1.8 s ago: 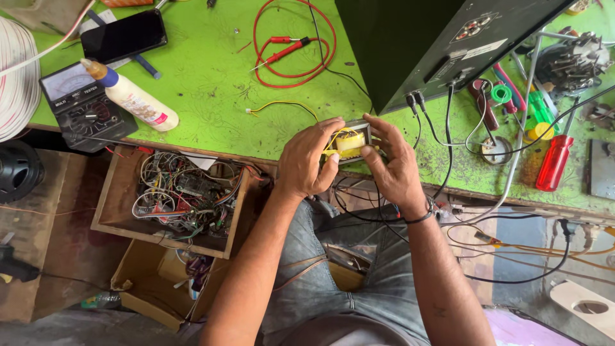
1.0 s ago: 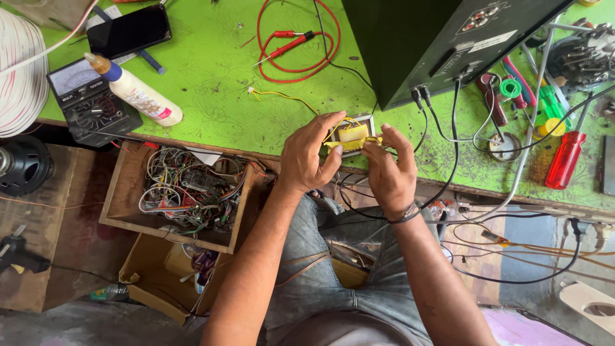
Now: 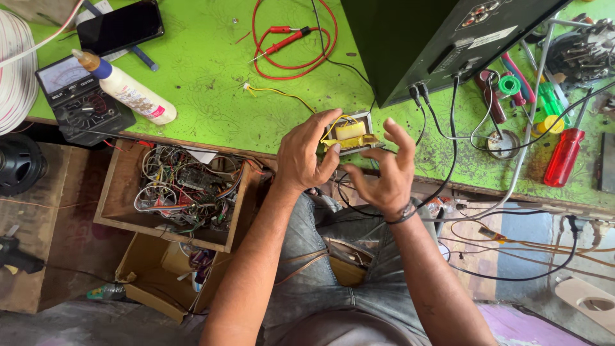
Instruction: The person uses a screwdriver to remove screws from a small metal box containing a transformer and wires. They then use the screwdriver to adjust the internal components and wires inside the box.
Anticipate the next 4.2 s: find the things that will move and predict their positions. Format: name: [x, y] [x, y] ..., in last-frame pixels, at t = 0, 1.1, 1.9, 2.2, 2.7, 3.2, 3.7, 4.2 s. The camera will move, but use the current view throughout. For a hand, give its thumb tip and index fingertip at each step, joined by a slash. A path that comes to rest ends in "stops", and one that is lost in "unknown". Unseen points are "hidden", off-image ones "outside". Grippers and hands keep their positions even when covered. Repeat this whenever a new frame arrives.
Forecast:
small pink-handled screwdriver: hidden hidden hidden hidden hidden hidden outside [390, 188]
left hand: [336, 145]/[336, 109] [339, 141]/[337, 107] [338, 145]/[335, 112] [337, 142]/[335, 108] [341, 135]/[340, 103] [344, 134]/[341, 100] [367, 153]/[342, 101] [367, 151]/[340, 99]
right hand: [347, 161]/[366, 149] [395, 166]/[400, 167] [386, 176]/[389, 171] [386, 175]/[388, 170] [544, 129]/[538, 139] [523, 78]/[528, 72] outside [363, 161]/[377, 162]

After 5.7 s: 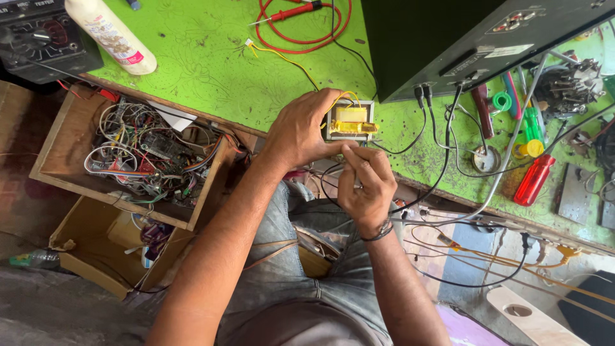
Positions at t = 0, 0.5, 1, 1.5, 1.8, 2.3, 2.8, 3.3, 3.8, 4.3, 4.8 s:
small pink-handled screwdriver: hidden hidden hidden hidden hidden hidden hidden hidden hidden [217, 211] [349, 248]
left hand: [351, 142]/[343, 95] [359, 148]/[344, 92] [318, 165]/[293, 128] [271, 170]/[269, 171] [290, 171]/[285, 170] [316, 139]/[312, 138] [335, 129]/[331, 128] [336, 135]/[333, 133] [287, 176]/[285, 173] [210, 213]/[212, 205] [343, 248]/[337, 184]
right hand: [351, 163]/[345, 147] [407, 162]/[404, 155] [407, 140]/[406, 144] [439, 174]/[434, 168] [448, 190]/[445, 184] [430, 203]/[432, 200] [437, 224]/[440, 223] [464, 232]/[466, 234] [419, 178]/[418, 176] [393, 137]/[396, 140] [351, 253]/[355, 229]

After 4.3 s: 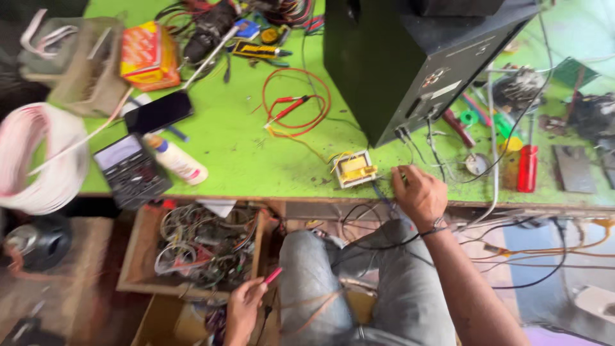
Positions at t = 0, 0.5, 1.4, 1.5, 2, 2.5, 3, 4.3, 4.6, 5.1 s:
small pink-handled screwdriver: [272, 276] [393, 272] [362, 195] [362, 196] [360, 197] stops
left hand: [267, 279]/[267, 272] [382, 267]/[361, 218] [371, 191]/[346, 155] [373, 190]/[343, 153] [373, 192]/[340, 154] [371, 193]/[339, 155] [369, 194]/[338, 153] stops
right hand: [394, 169]/[399, 171] [396, 277]/[393, 255] [368, 218]/[366, 198] [369, 219]/[366, 198] [367, 222]/[365, 200] [366, 218]/[365, 202] [357, 214]/[357, 198] stops

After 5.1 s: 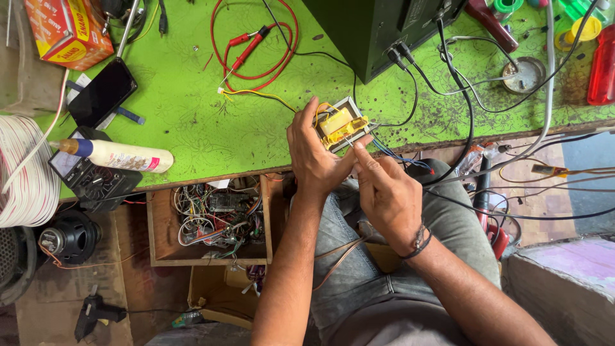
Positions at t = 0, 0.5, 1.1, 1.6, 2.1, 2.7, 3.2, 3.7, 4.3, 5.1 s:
small pink-handled screwdriver: [351, 144] [351, 146] [353, 146] hidden hidden [382, 130] [393, 125] [394, 132] [395, 124] [394, 124]
left hand: [370, 139]/[314, 99] [370, 138]/[315, 99] [371, 139]/[315, 101] [371, 140]/[310, 103] [368, 140]/[312, 99] [361, 133]/[312, 102] [368, 137]/[319, 107] [370, 141]/[324, 111] [371, 147]/[333, 115] [369, 144]/[332, 112]
right hand: [362, 168]/[356, 144] [360, 171]/[355, 148] [362, 170]/[358, 145] [355, 163]/[352, 137] [376, 144]/[374, 130] [356, 120]/[361, 113] [370, 112]/[367, 113] [371, 118]/[369, 120] stops

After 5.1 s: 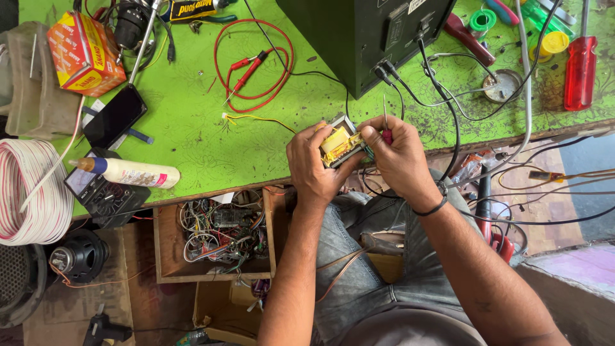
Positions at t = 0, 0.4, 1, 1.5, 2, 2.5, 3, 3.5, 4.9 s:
small pink-handled screwdriver: [387, 136] [387, 136] [389, 141] [379, 161] [380, 162] [377, 156] [360, 166] stops
left hand: [364, 155]/[327, 126] [363, 158]/[317, 121] [361, 159]/[325, 128] [343, 154]/[335, 154] [347, 166]/[335, 154] [346, 171]/[336, 177] [348, 158]/[333, 163] [361, 164]/[336, 143] [357, 171]/[339, 137]
right hand: [363, 129]/[360, 133] [364, 130]/[361, 133] [366, 135]/[365, 140] [356, 156]/[367, 161] [355, 159]/[368, 161] [357, 167]/[366, 140] [368, 179]/[361, 160] [370, 181]/[364, 168] [364, 185]/[360, 168]

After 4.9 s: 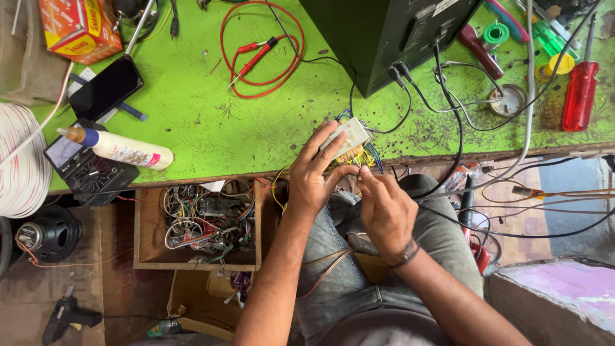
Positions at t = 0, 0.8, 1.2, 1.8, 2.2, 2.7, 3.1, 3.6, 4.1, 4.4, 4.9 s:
small metal-framed transformer with yellow core and wires: [348, 140] [347, 142] [348, 140] [348, 139] [347, 139] [352, 143] [357, 147] [358, 149] [350, 138] [350, 149] [347, 151]
small pink-handled screwdriver: [359, 168] [359, 170] [359, 171] [382, 186] [367, 181] [367, 167] hidden hidden hidden [381, 163] hidden
left hand: [357, 169]/[344, 133] [354, 171]/[341, 133] [355, 171]/[342, 133] [355, 172]/[340, 132] [352, 164]/[342, 133] [357, 167]/[348, 143] [356, 168]/[353, 151] [357, 169]/[353, 152] [347, 155]/[344, 138] [357, 167]/[309, 137] [335, 182]/[322, 129]
right hand: [362, 183]/[361, 166] [345, 169]/[351, 156] [365, 188]/[363, 167] [373, 191]/[363, 165] [357, 180]/[361, 162] [376, 189]/[372, 168] [386, 192]/[378, 169] [395, 202]/[379, 166] [386, 191]/[390, 178] [345, 170]/[373, 131] [331, 177]/[373, 128]

